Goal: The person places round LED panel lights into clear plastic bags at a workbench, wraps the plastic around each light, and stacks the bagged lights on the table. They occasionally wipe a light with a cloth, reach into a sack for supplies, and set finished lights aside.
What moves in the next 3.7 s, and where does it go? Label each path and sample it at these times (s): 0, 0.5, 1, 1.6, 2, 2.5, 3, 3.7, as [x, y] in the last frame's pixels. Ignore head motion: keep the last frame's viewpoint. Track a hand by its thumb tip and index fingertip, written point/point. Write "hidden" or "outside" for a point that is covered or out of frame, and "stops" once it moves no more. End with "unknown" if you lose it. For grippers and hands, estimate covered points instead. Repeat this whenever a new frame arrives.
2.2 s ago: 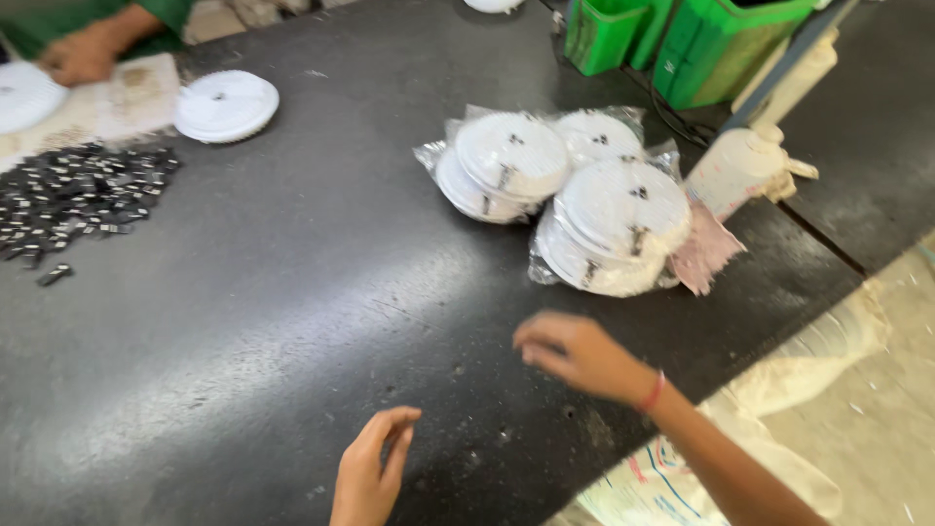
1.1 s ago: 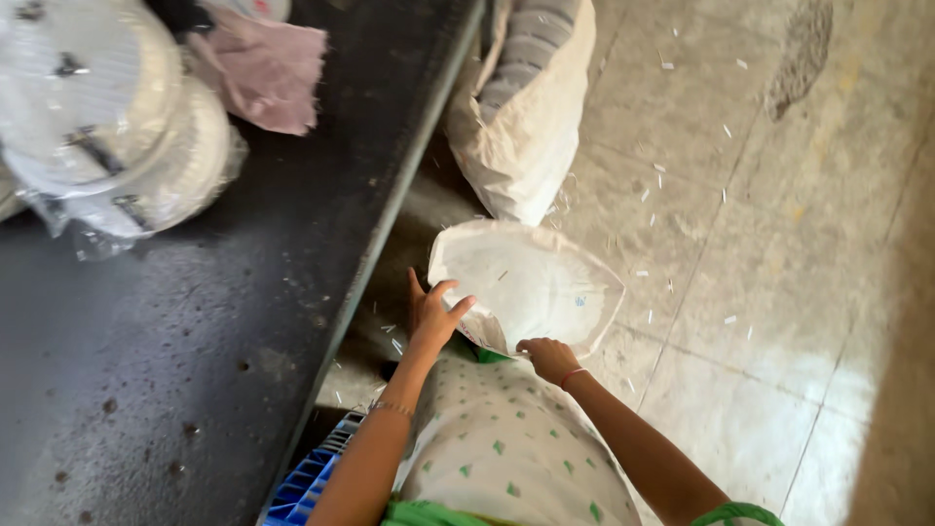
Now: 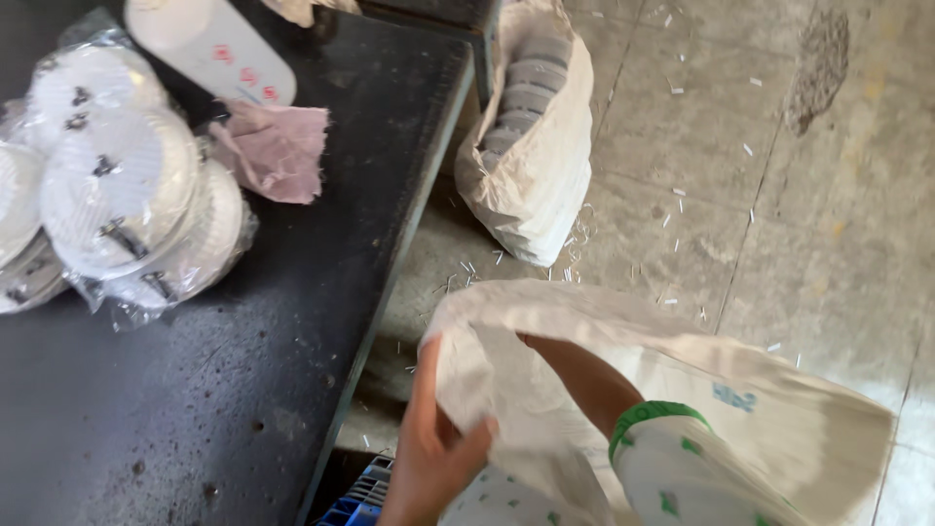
white woven sack with printed logo: [657, 402] [518, 313] [518, 313] hidden hidden hidden hidden hidden
clear plastic bag: hidden [502, 255] [353, 336] outside outside [188, 473] outside outside
left hand: [488, 423]/[440, 340] [439, 349]/[400, 314] [251, 403]/[249, 378] outside outside outside outside outside
right hand: [490, 318]/[490, 309] [541, 257]/[542, 242] [404, 321]/[383, 297] outside outside [144, 514]/[111, 510] [125, 523]/[69, 455] [201, 495]/[153, 474]

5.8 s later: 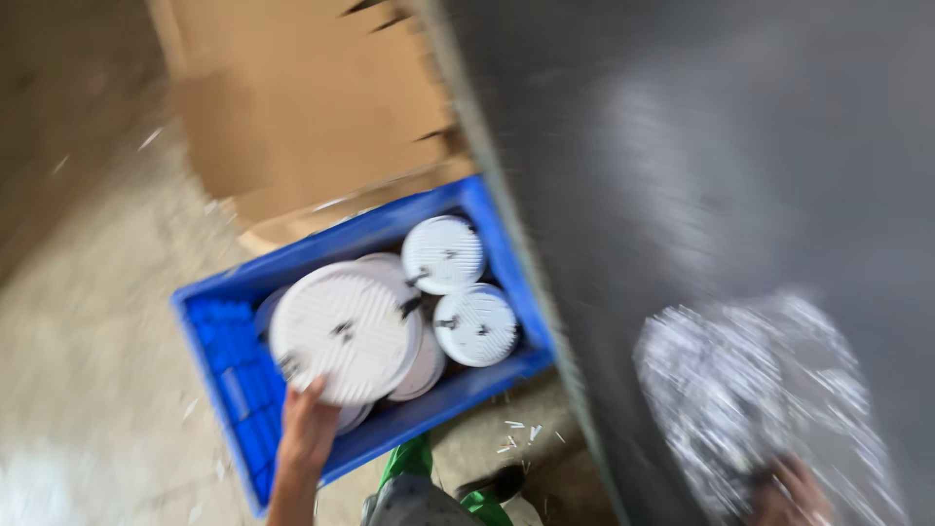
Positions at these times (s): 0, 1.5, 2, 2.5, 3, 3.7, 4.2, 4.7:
round white LED panel light: [345, 333] hidden hidden hidden outside outside outside outside
round white LED panel light: [443, 254] [443, 254] [443, 246] [408, 279] [440, 321] outside outside outside
round white LED panel light: hidden hidden hidden hidden hidden [797, 351] [793, 273] [841, 292]
left hand: [324, 381]/[314, 350] [428, 294]/[405, 295] [438, 256]/[438, 263] [390, 310]/[384, 307] [407, 385]/[414, 333] [783, 303]/[758, 292] [774, 253]/[752, 248] [844, 395]/[848, 345]
right hand: [775, 480]/[786, 459] [728, 433]/[748, 413] unknown

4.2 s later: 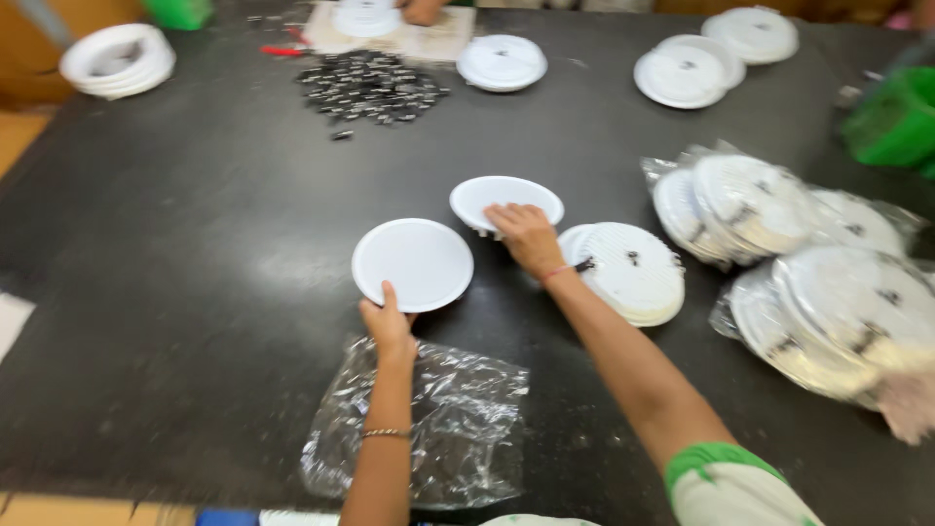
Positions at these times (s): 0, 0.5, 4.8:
round white LED panel light: [624, 272] [621, 272] [483, 326]
pink cloth: [906, 402] [906, 402] outside
left hand: [385, 277]/[383, 281] [479, 293]/[453, 272] unknown
right hand: [500, 228]/[482, 201] [586, 333]/[615, 271] outside

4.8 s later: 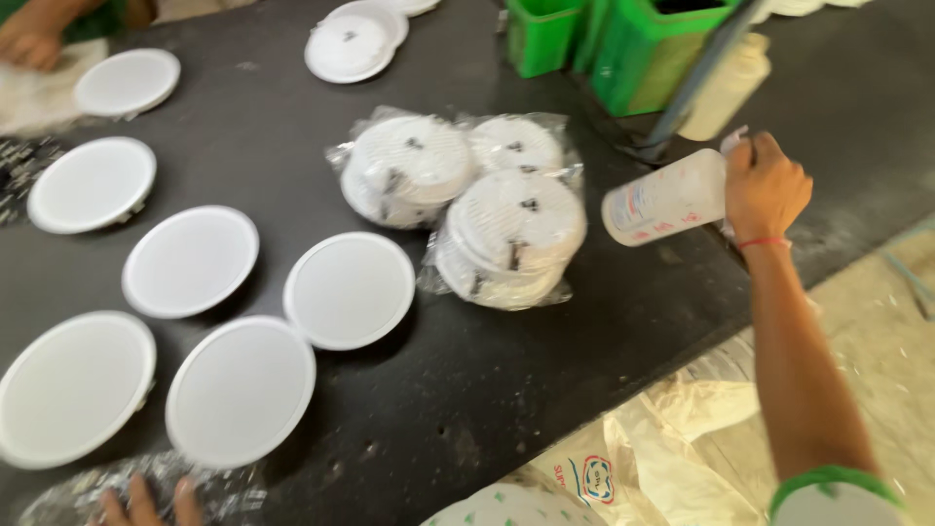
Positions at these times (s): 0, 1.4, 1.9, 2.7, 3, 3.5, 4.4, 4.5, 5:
round white LED panel light: [241, 390] [266, 377] [248, 384] [249, 388] [250, 387] [244, 390] [228, 391] stops
round white LED panel light: [76, 389] [76, 389] [76, 389] [76, 389] [76, 389] [76, 389] [76, 389] [76, 389] [97, 374]
pink cloth: [735, 146] [247, 404] [231, 413] [295, 349] [357, 435] [333, 321] [434, 398] [392, 393] [151, 431]
white plastic bottle with red markings: [669, 197] hidden hidden [572, 220] [572, 220] [572, 220] hidden hidden hidden
right hand: [748, 154]/[749, 169] [249, 402]/[224, 385] [238, 419]/[186, 390] [265, 368]/[253, 329] [370, 412]/[332, 388] [326, 312]/[306, 285] [425, 384]/[406, 365] [383, 376]/[363, 358] [89, 432]/[52, 411]

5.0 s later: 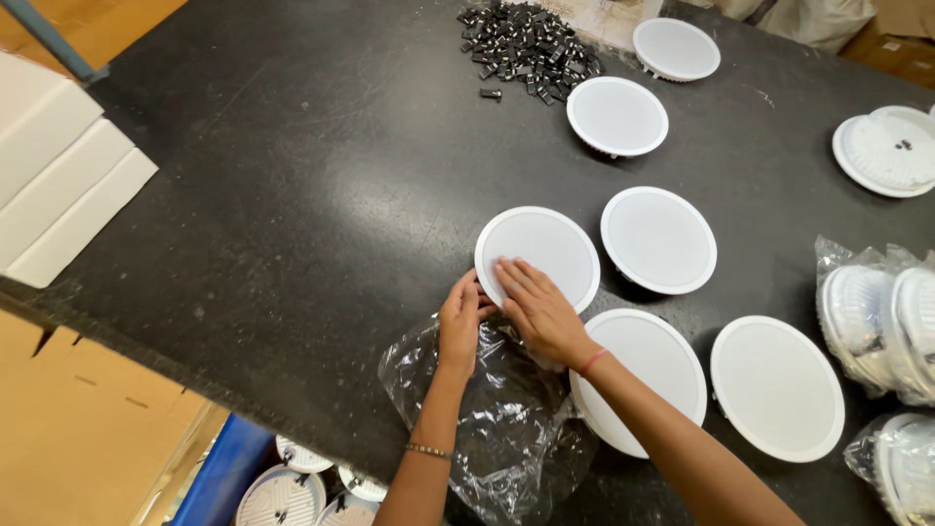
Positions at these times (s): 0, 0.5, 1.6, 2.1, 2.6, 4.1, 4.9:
round white LED panel light: [638, 381] [638, 381] [638, 381] [638, 381] [638, 381] [638, 381] [691, 393]
pink cloth: [541, 339] [545, 309] [542, 318] [624, 381] [694, 274] hidden outside
left hand: [474, 285]/[481, 269] [493, 297]/[485, 272] [482, 285]/[485, 268] [463, 278]/[462, 267] [588, 239]/[590, 219] [526, 459]/[539, 440] [532, 437]/[570, 381]
right hand: [509, 299]/[499, 263] [532, 283]/[550, 244] [534, 283]/[556, 248] [599, 380]/[567, 333] [672, 280]/[672, 248] [804, 477]/[819, 452] [779, 393]/[757, 376]

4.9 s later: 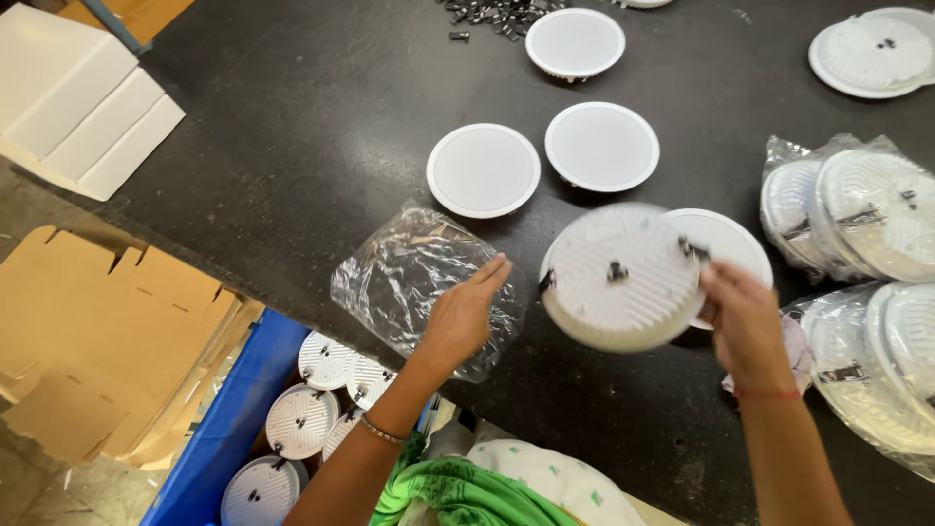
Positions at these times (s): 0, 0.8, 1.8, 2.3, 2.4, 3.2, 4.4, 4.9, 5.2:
clear plastic bag: [424, 289] [477, 303] [577, 315] [559, 376] [558, 378] [556, 391] outside outside outside
round white LED panel light: [621, 278] [543, 358] [561, 316] [554, 396] [553, 399] [551, 402] outside outside outside
left hand: [472, 312]/[505, 265] [579, 378]/[596, 322] [505, 311]/[514, 316] [527, 320]/[526, 318] [535, 325]/[532, 314] [563, 344]/[566, 317] [475, 323]/[486, 299] [511, 336]/[523, 323] [576, 371]/[593, 363]
right hand: [702, 271]/[686, 261] [595, 415]/[588, 378] [723, 326]/[695, 311] [587, 358]/[572, 345] [581, 352]/[568, 346] [576, 337]/[572, 342] outside [706, 446]/[691, 442] outside

